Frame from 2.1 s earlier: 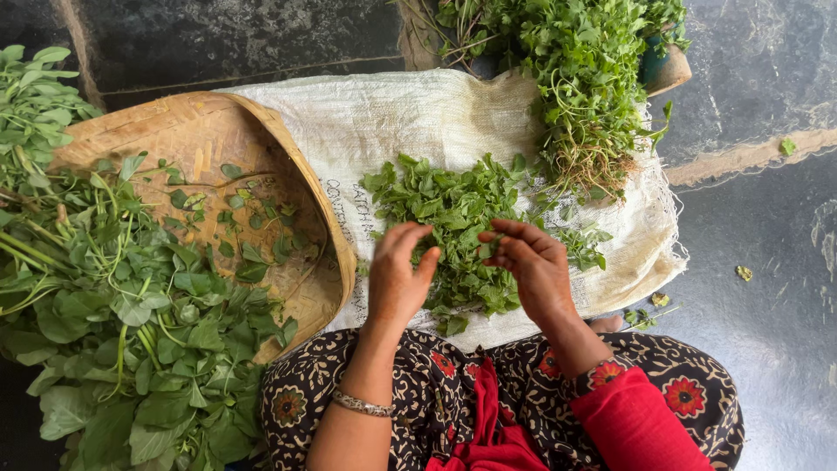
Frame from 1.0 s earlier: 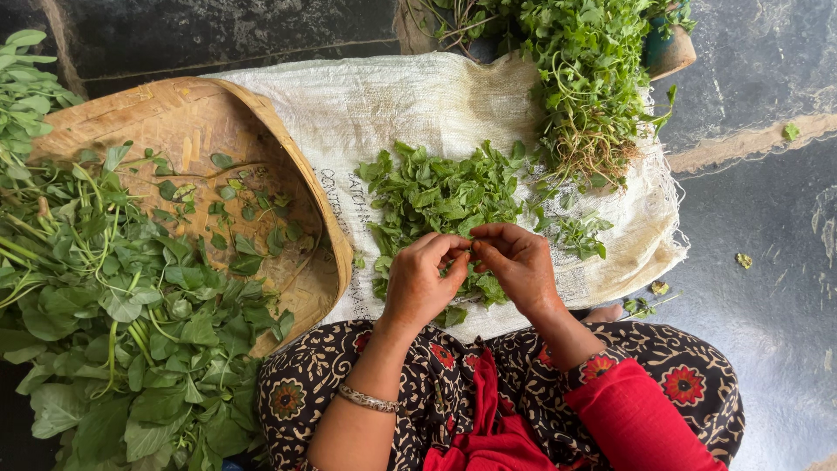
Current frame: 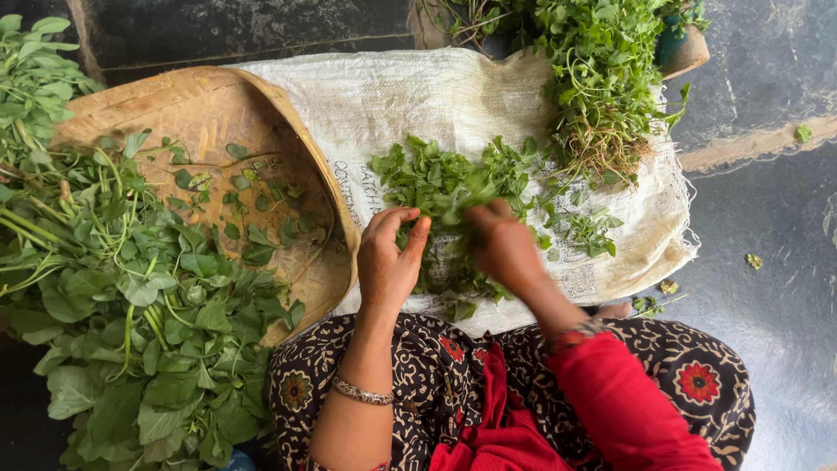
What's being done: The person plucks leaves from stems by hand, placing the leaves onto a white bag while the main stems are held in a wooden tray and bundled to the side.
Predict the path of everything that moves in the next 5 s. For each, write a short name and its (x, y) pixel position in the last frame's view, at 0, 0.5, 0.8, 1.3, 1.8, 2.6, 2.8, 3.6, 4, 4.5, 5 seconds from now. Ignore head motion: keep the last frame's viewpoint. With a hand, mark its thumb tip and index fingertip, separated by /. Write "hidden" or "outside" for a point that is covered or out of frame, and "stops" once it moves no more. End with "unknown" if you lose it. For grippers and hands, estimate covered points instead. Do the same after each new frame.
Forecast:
left hand: (427, 221)/(414, 215) (422, 218)/(410, 213) (423, 217)/(411, 212) (424, 218)/(413, 211) (424, 219)/(415, 213) (462, 248)/(460, 237) (458, 243)/(458, 230) (452, 238)/(448, 234) (438, 228)/(440, 223) (442, 230)/(445, 219) (422, 225)/(410, 209)
right hand: (473, 233)/(465, 215) (493, 234)/(495, 199) (492, 241)/(495, 212) (510, 218)/(512, 191) (475, 233)/(469, 230) (475, 229)/(467, 211) (470, 234)/(464, 218) (466, 242)/(454, 222) (471, 231)/(463, 208) (483, 216)/(486, 212) (456, 265)/(449, 246)

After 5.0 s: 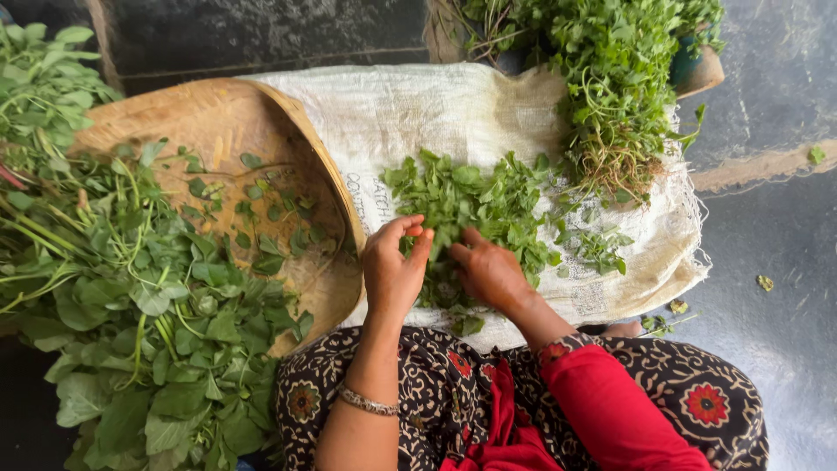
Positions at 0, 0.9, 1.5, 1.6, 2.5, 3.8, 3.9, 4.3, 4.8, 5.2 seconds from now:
pile of plucked green leaves: (471, 216) (468, 226) (468, 226) (468, 226) (461, 223) (452, 217) stops
left hand: (429, 234)/(418, 217) (424, 228)/(414, 216) (413, 214)/(421, 213) (407, 214)/(419, 211) (410, 216)/(420, 214) (413, 216)/(422, 212) (418, 215)/(425, 212) (459, 235)/(460, 226) (458, 237)/(460, 230) (461, 245)/(458, 227)
right hand: (461, 274)/(454, 254) (536, 225)/(527, 193) (524, 222)/(515, 203) (467, 258)/(458, 227) (477, 245)/(467, 238) (480, 220)/(478, 213) (489, 218)/(486, 216) (474, 239)/(468, 235) (465, 235)/(462, 220) (481, 218)/(476, 208)

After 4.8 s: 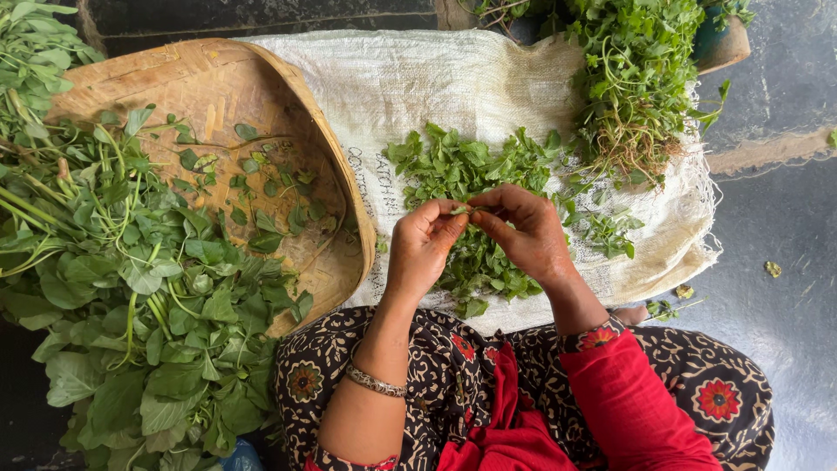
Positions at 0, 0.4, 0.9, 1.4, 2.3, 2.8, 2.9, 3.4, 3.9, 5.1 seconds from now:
pile of plucked green leaves: (471, 190) (471, 190) (471, 190) (467, 198) (467, 206) (480, 219) (480, 219) (474, 215) stops
left hand: (466, 219)/(468, 212) (469, 228)/(466, 208) (475, 236)/(469, 211) (439, 210)/(431, 194) (434, 205)/(429, 193) (433, 204)/(429, 195) (435, 206)/(430, 196) stops
right hand: (474, 217)/(471, 202) (490, 200)/(486, 189) (487, 205)/(488, 202) (476, 220)/(479, 219) (483, 220)/(487, 202) (562, 263)/(553, 244) (533, 271)/(534, 238) (526, 249)/(539, 222) (543, 235)/(542, 203) (526, 240)/(517, 206)

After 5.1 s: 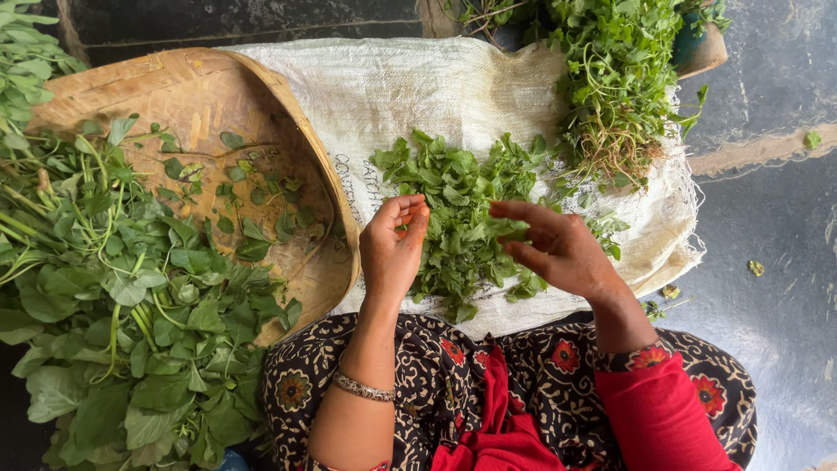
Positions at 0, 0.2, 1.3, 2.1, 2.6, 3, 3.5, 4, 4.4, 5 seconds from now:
left hand: (426, 210)/(421, 200) (427, 210)/(422, 199) (463, 227)/(463, 217) (451, 223)/(444, 229) (416, 200)/(415, 203) (408, 198)/(410, 202) (409, 199)/(409, 202) (462, 229)/(460, 211) (484, 245)/(483, 239) (451, 222)/(449, 222)
right hand: (514, 238)/(504, 205) (552, 191)/(544, 171) (473, 239)/(477, 223) (549, 172)/(547, 158) (503, 215)/(495, 202) (509, 216)/(508, 197) (442, 201)/(431, 189) (481, 216)/(480, 208) (505, 265)/(499, 230) (484, 251)/(484, 246)

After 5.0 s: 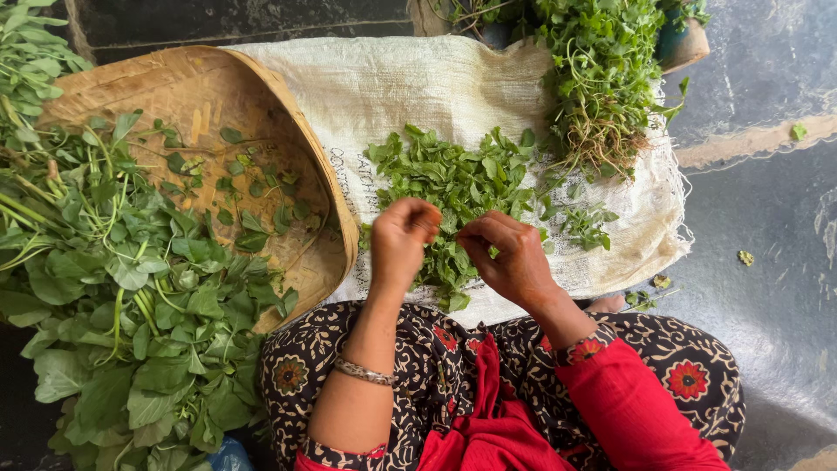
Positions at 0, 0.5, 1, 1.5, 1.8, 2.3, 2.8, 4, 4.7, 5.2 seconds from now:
left hand: (437, 215)/(435, 214) (423, 201)/(391, 191) (390, 192)/(391, 179) (389, 190)/(394, 181) (391, 190)/(395, 181) (427, 202)/(432, 193) (440, 214)/(444, 204) (446, 220)/(439, 207) (434, 214)/(411, 194) (414, 196)/(401, 190)
right hand: (466, 240)/(466, 234) (489, 209)/(489, 184) (477, 234)/(474, 210) (481, 224)/(481, 173) (457, 253)/(456, 251) (467, 231)/(453, 216) (461, 237)/(450, 198) (468, 220)/(465, 215) (491, 201)/(495, 173) (439, 272)/(418, 240)

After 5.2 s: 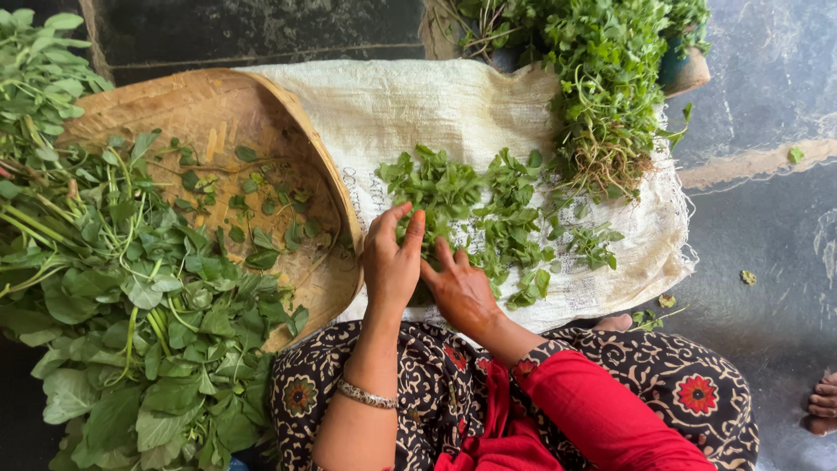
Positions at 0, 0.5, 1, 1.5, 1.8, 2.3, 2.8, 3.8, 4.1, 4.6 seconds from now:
left hand: (420, 214)/(406, 207) (415, 214)/(403, 207) (412, 213)/(404, 208) (409, 211)/(402, 206) (410, 212)/(402, 206) (407, 209)/(402, 204) (409, 208)/(405, 205) (427, 208)/(424, 199) (494, 257)/(497, 245) (484, 251)/(482, 247)
right hand: (444, 288)/(423, 256) (482, 241)/(485, 198) (466, 246)/(459, 227) (485, 254)/(472, 246) (449, 268)/(437, 219) (489, 238)/(494, 199) (493, 224)/(490, 194) (507, 215)/(499, 213) (513, 243)/(502, 242) (502, 241)/(496, 241)

